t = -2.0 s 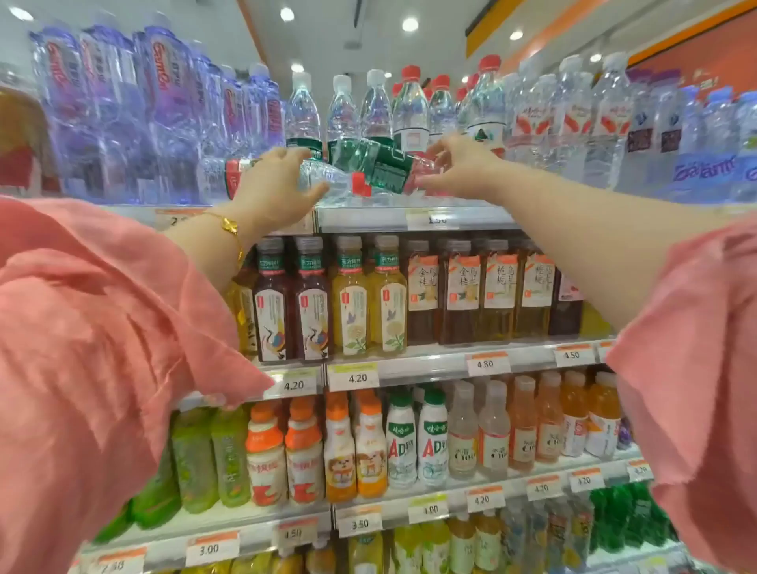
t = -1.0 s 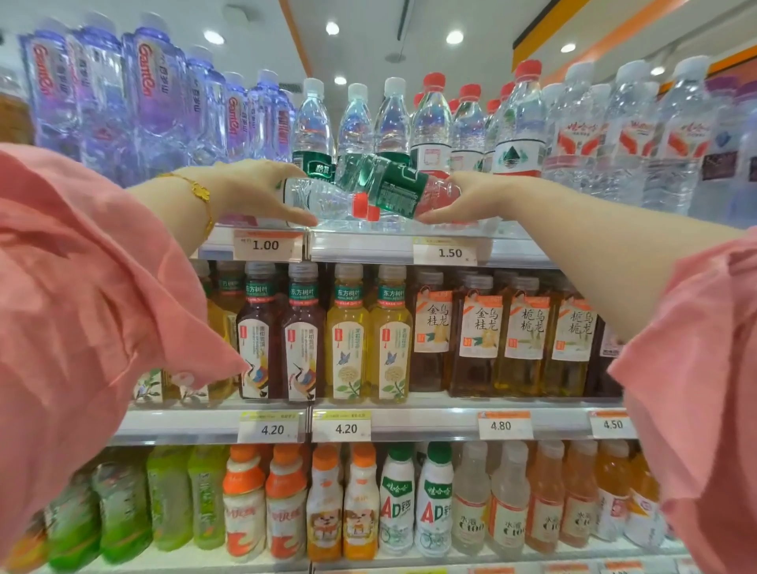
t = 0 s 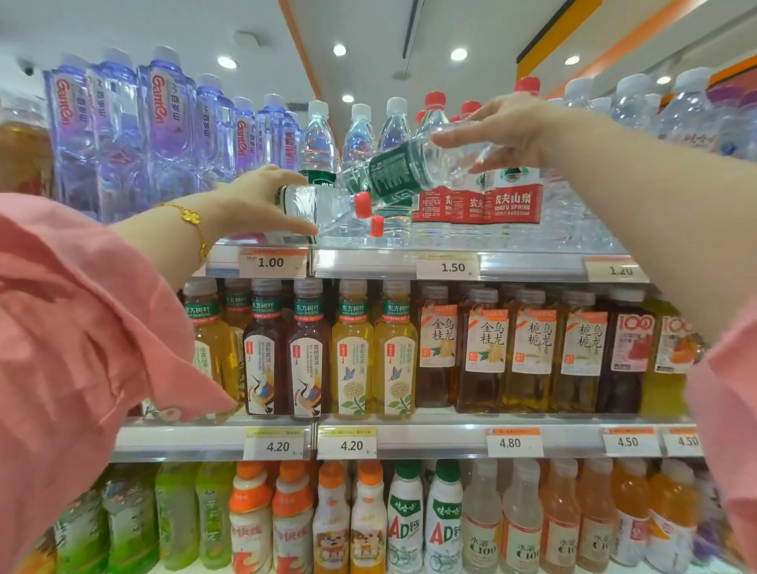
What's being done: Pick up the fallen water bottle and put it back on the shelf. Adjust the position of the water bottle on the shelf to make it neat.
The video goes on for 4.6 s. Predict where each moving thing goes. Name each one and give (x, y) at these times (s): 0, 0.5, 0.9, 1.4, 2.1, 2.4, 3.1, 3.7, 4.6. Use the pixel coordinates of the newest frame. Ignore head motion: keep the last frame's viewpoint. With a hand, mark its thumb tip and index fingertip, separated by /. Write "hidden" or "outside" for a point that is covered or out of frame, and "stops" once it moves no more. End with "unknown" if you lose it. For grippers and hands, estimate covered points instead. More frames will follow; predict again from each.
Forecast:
green-label water bottle with white cap: (408, 168) (431, 146) (414, 154) (422, 158) (523, 91) (542, 92) (553, 109) (475, 87) (386, 161)
red-label water bottle with red cap: (290, 205) (280, 153) (260, 144) (260, 133) (405, 144) (441, 155) (464, 157) stops
left hand: (319, 229)/(308, 178) (312, 158)/(284, 122) (287, 132)/(265, 118) (283, 86)/(246, 108) (426, 102)/(381, 121) (462, 115)/(415, 135) (476, 177)/(429, 173) (452, 252)/(427, 221) (443, 276)/(432, 252)
right hand: (431, 140)/(455, 133) (415, 73)/(448, 74) (379, 115)/(422, 82) (391, 171)/(447, 122) (483, 88)/(552, 54) (494, 91)/(565, 49) (512, 113)/(585, 69) (437, 84)/(499, 53) (359, 164)/(414, 125)

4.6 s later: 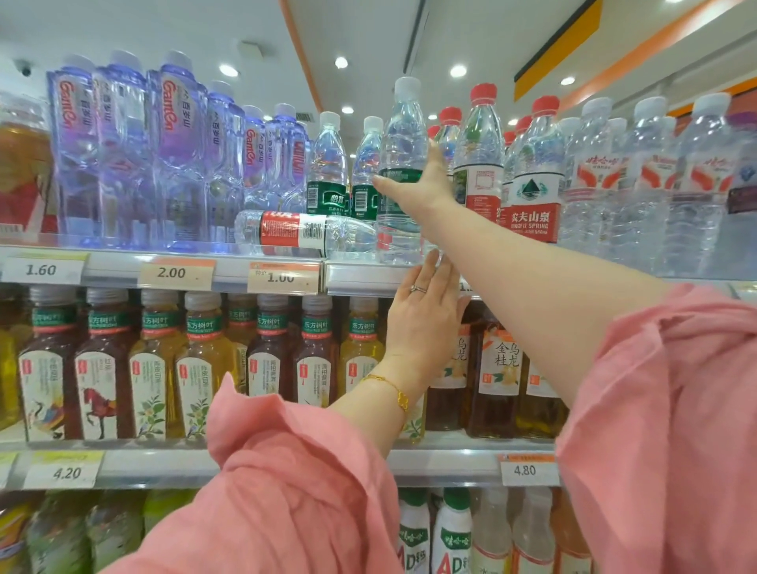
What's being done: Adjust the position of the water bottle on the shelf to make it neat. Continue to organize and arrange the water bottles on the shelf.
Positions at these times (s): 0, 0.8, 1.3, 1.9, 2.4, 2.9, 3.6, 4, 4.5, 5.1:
green-label water bottle with white cap: (402, 175) (403, 171) (403, 175) (403, 175) (403, 173) (396, 174) (382, 188) (379, 183) (375, 177) (375, 177)
red-label water bottle with red cap: (478, 175) (478, 175) (478, 175) (478, 175) (478, 175) (478, 175) (478, 175) (537, 175) stops
red-label water bottle with red cap: (312, 233) (311, 232) (312, 231) (312, 232) (305, 210) (292, 153) (376, 89) (409, 134) (424, 150) (425, 167)
left hand: (461, 296)/(447, 270) (394, 226)/(385, 218) (359, 249)/(344, 209) (334, 253)/(337, 214) (336, 222)/(326, 183) (317, 132)/(262, 118) (404, 42)/(334, 41) (441, 103)/(383, 103) (453, 123)/(395, 116) (447, 146)/(397, 131)
right hand: (375, 178)/(431, 139) (379, 158)/(446, 140) (394, 163)/(443, 152) (390, 176)/(427, 167) (385, 200)/(425, 185) (369, 225)/(417, 203) (384, 223)/(408, 225) (484, 179)/(490, 155) (466, 192)/(510, 175) (460, 196)/(490, 189)

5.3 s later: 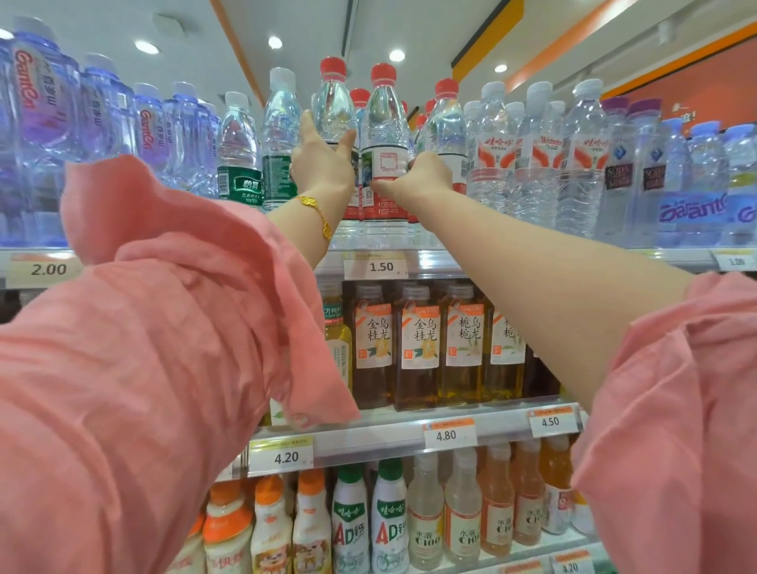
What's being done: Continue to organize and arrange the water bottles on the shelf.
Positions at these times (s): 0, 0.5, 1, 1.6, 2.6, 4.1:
left hand: (348, 128)/(303, 111) (360, 174)/(305, 123) (357, 180)/(305, 130) (354, 183)/(306, 139) (318, 203)/(258, 191) (297, 215)/(263, 199)
right hand: (368, 178)/(398, 172) (368, 179)/(398, 172) (372, 178)/(404, 170) (372, 180)/(402, 173) (377, 181)/(407, 171) (378, 199)/(402, 191)

